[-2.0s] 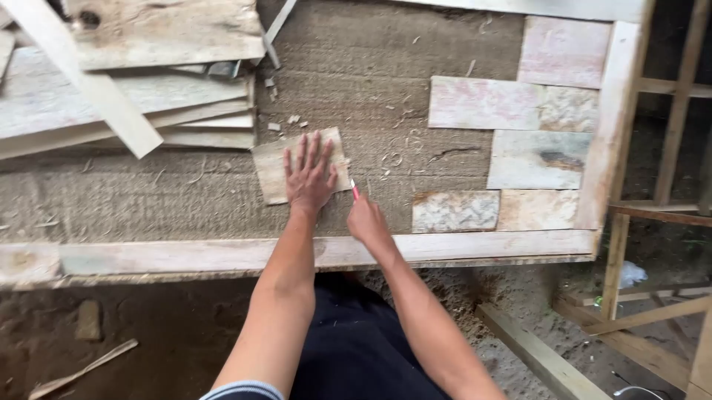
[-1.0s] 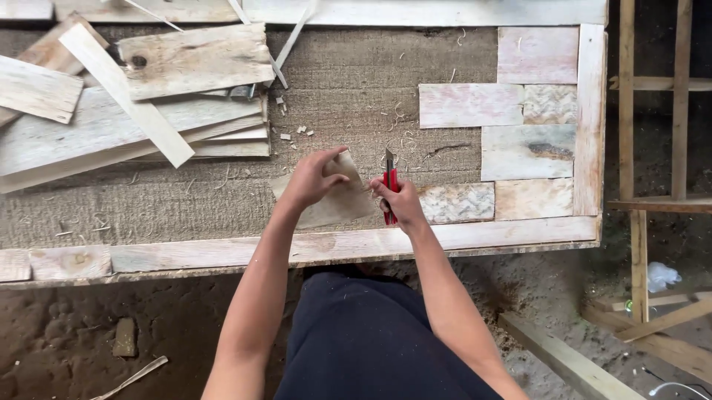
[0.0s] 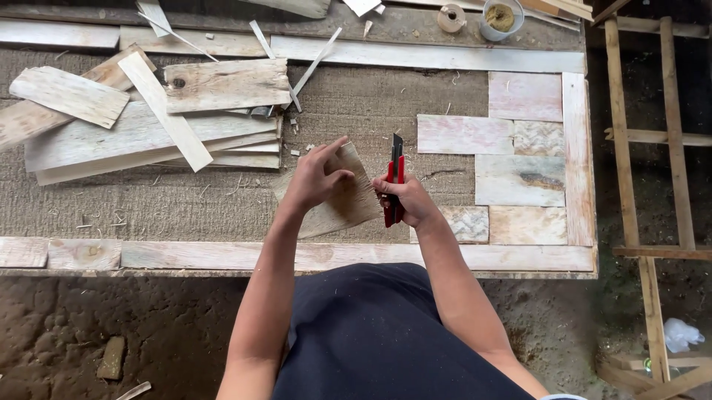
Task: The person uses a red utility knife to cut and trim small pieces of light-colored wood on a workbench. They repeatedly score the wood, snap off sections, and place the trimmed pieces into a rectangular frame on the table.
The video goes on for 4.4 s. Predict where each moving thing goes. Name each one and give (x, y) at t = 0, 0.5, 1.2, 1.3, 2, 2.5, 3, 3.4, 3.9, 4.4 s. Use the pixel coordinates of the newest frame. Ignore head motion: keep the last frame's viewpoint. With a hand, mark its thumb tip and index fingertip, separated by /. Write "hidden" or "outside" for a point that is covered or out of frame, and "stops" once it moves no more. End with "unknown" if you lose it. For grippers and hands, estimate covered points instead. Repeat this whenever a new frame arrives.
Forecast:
red utility knife: (395, 178) (389, 176) (417, 157) (415, 161) (392, 172) (393, 170) (394, 165) (386, 168) (402, 164) (387, 171)
small tan rectangular wood piece: (332, 192) (333, 190) (351, 184) (348, 199) (344, 214) (347, 210) (342, 205) (334, 210) (341, 208) (340, 210)
left hand: (351, 177)/(345, 140) (347, 173)/(338, 136) (357, 167)/(355, 148) (359, 167)/(346, 161) (362, 185)/(345, 178) (364, 182)/(352, 174) (355, 176)/(343, 170) (354, 180)/(343, 171) (349, 169)/(333, 167) (354, 181)/(349, 167)
right hand: (373, 181)/(376, 187) (368, 175)/(372, 181) (393, 148)/(393, 157) (386, 157)/(391, 159) (366, 175)/(370, 181) (372, 171)/(373, 178) (370, 169)/(369, 170) (362, 175)/(364, 173) (374, 166)/(377, 159) (364, 165)/(364, 174)

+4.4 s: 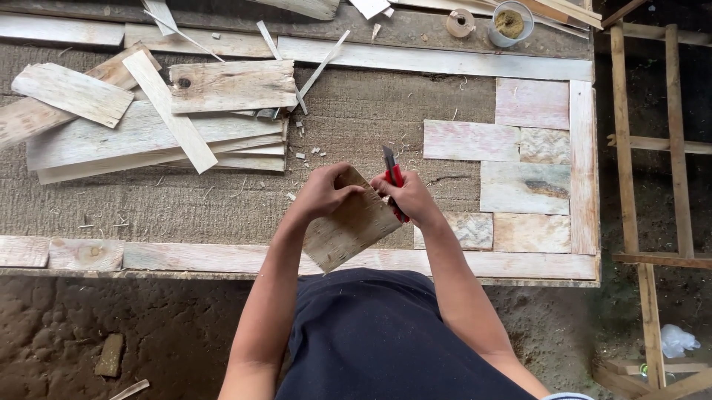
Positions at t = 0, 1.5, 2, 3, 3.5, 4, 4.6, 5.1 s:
red utility knife: (395, 181) (383, 186) (397, 176) (401, 176) (397, 181) (405, 189) (411, 186) (410, 192)
small tan rectangular wood piece: (347, 220) (336, 170) (341, 176) (342, 178) (338, 182) (354, 181) (347, 153) (338, 164)
left hand: (362, 191)/(356, 177) (361, 177)/(365, 179) (367, 185)/(374, 188) (369, 185)/(375, 189) (364, 185)/(370, 193) (337, 167)/(336, 162) (303, 162)/(290, 164) (301, 181)/(289, 173)
right hand: (371, 175)/(372, 184) (368, 182)/(384, 201) (381, 168)/(392, 193) (387, 169)/(398, 195) (382, 173)/(392, 200) (406, 169)/(400, 199) (392, 175)/(392, 175) (393, 179)/(390, 179)

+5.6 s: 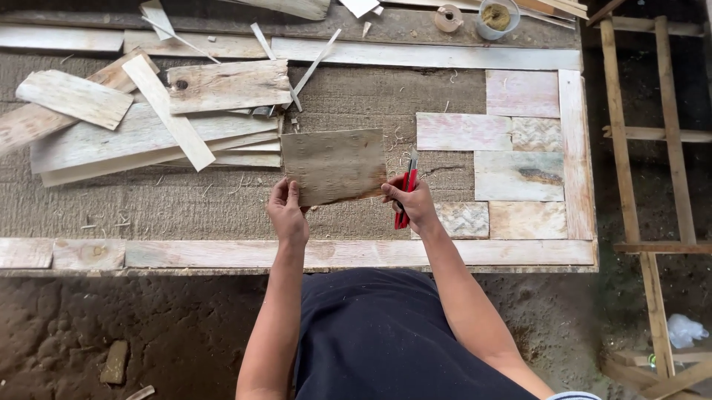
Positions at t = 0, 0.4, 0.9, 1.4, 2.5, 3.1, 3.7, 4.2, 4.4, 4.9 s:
red utility knife: (407, 189) (404, 195) (375, 191) (378, 202) (464, 216) (488, 193) (493, 182) (495, 184) (495, 183) (507, 131)
small tan rectangular wood piece: (334, 166) (327, 163) (311, 158) (335, 159) (421, 201) (448, 187) (455, 173) (458, 173) (458, 170) (467, 113)
left hand: (292, 183)/(290, 178) (286, 183)/(285, 179) (281, 184)/(282, 178) (307, 187)/(305, 178) (369, 195)/(368, 174) (404, 198)/(398, 185) (409, 190)/(410, 179) (413, 186)/(408, 172) (414, 186)/(409, 171) (416, 131)/(415, 116)
right hand: (382, 186)/(387, 183) (373, 196)/(384, 186) (348, 182)/(359, 187) (354, 187)/(365, 198) (448, 202)/(452, 199) (474, 196)/(474, 190) (479, 182)/(479, 177) (482, 185)/(482, 180) (482, 185)/(482, 178) (493, 131)/(494, 123)

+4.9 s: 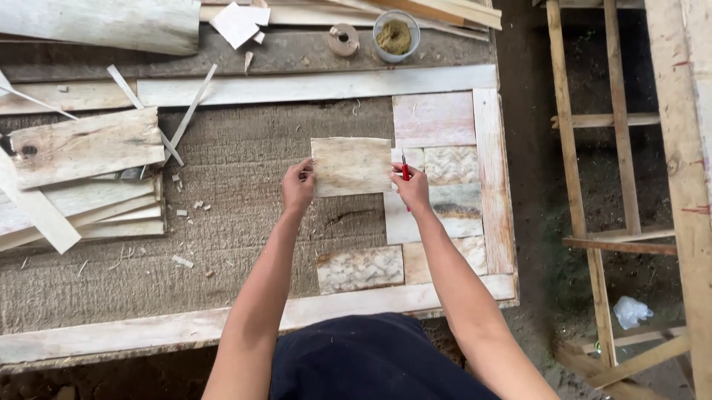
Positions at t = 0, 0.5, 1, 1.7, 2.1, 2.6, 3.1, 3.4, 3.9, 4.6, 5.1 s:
red utility knife: (406, 174) (409, 121) (407, 123) (407, 124) (406, 123) (407, 125) (397, 173) (390, 189) (402, 179) (359, 216) (333, 244)
small tan rectangular wood piece: (352, 166) (359, 121) stops
left hand: (313, 175)/(310, 158) (320, 133)/(323, 118) (317, 132)/(321, 117) (321, 133)/(321, 119) (322, 134)/(321, 119) (320, 134)/(319, 120) (306, 190)/(313, 179) (332, 192)/(331, 167) (336, 193)/(332, 165) (300, 229)/(291, 210) (268, 273)/(260, 253)
right hand: (390, 176)/(392, 166) (397, 124)/(396, 114) (394, 126)/(393, 117) (395, 127)/(394, 117) (395, 126)/(393, 117) (394, 127)/(394, 118) (385, 169)/(384, 166) (379, 192)/(376, 187) (393, 186)/(398, 168) (351, 225)/(350, 220) (328, 258)/(328, 242)

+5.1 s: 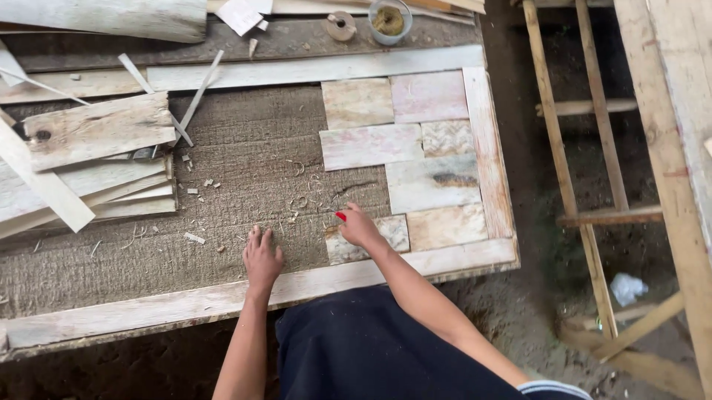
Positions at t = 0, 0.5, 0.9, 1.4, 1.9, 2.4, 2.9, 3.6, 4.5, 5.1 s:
red utility knife: (342, 217) (291, 238) (264, 236) (255, 224) (254, 218) (263, 212) (218, 222) (262, 251) (278, 246) (298, 242)
wood plank with dark knot hole: (99, 130) (99, 130) (99, 130) (99, 130) (93, 125) (75, 113) (130, 161) (195, 233) (204, 229) (217, 229)
narrow pale wood slat: (33, 172) (33, 172) (33, 172) (33, 172) (33, 172) (33, 172) (33, 172) (17, 167) (83, 158) (99, 170)
left hand: (280, 250)/(271, 231) (251, 261)/(253, 246) (185, 261)/(187, 251) (105, 198)/(104, 183) (87, 152)/(92, 133) (68, 127)/(79, 119) (144, 205)/(130, 185) (75, 214)/(55, 225) (116, 243)/(112, 221) (142, 238)/(145, 236)
right hand: (338, 229)/(337, 216) (287, 252)/(299, 227) (256, 252)/(273, 222) (246, 242)/(265, 236) (244, 237)/(258, 236) (251, 230)/(266, 232) (199, 206)/(213, 204) (246, 244)/(255, 249) (265, 238)/(272, 234) (286, 235)/(290, 230)

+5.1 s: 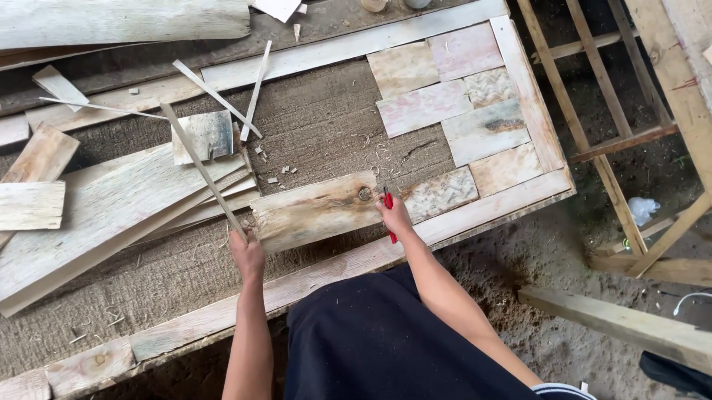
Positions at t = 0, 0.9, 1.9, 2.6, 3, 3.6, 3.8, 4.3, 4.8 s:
red utility knife: (389, 209) (472, 162) (483, 148) (423, 167) (387, 187) (362, 223) (365, 228) (381, 231) (375, 223)
wood plank with dark knot hole: (317, 210) (407, 165) (421, 153) (358, 190) (317, 210) (309, 212) stops
narrow pale wood slat: (204, 172) (318, 129) (338, 125) (251, 174) (209, 197) (296, 169) (306, 174) (327, 188) (325, 187)
left hand: (250, 232)/(251, 230) (361, 188)/(351, 182) (378, 182)/(368, 176) (315, 228)/(303, 223) (278, 249)/(265, 243) (338, 215)/(325, 215) (346, 216)/(330, 213) (342, 214)/(331, 193) (347, 217)/(334, 194)
right hand: (377, 204)/(377, 200) (458, 160)/(458, 155) (470, 147)/(470, 143) (410, 170)/(408, 165) (374, 189)/(371, 184) (338, 226)/(342, 221) (349, 234)/(349, 226) (366, 237)/(365, 231) (367, 233)/(367, 230)

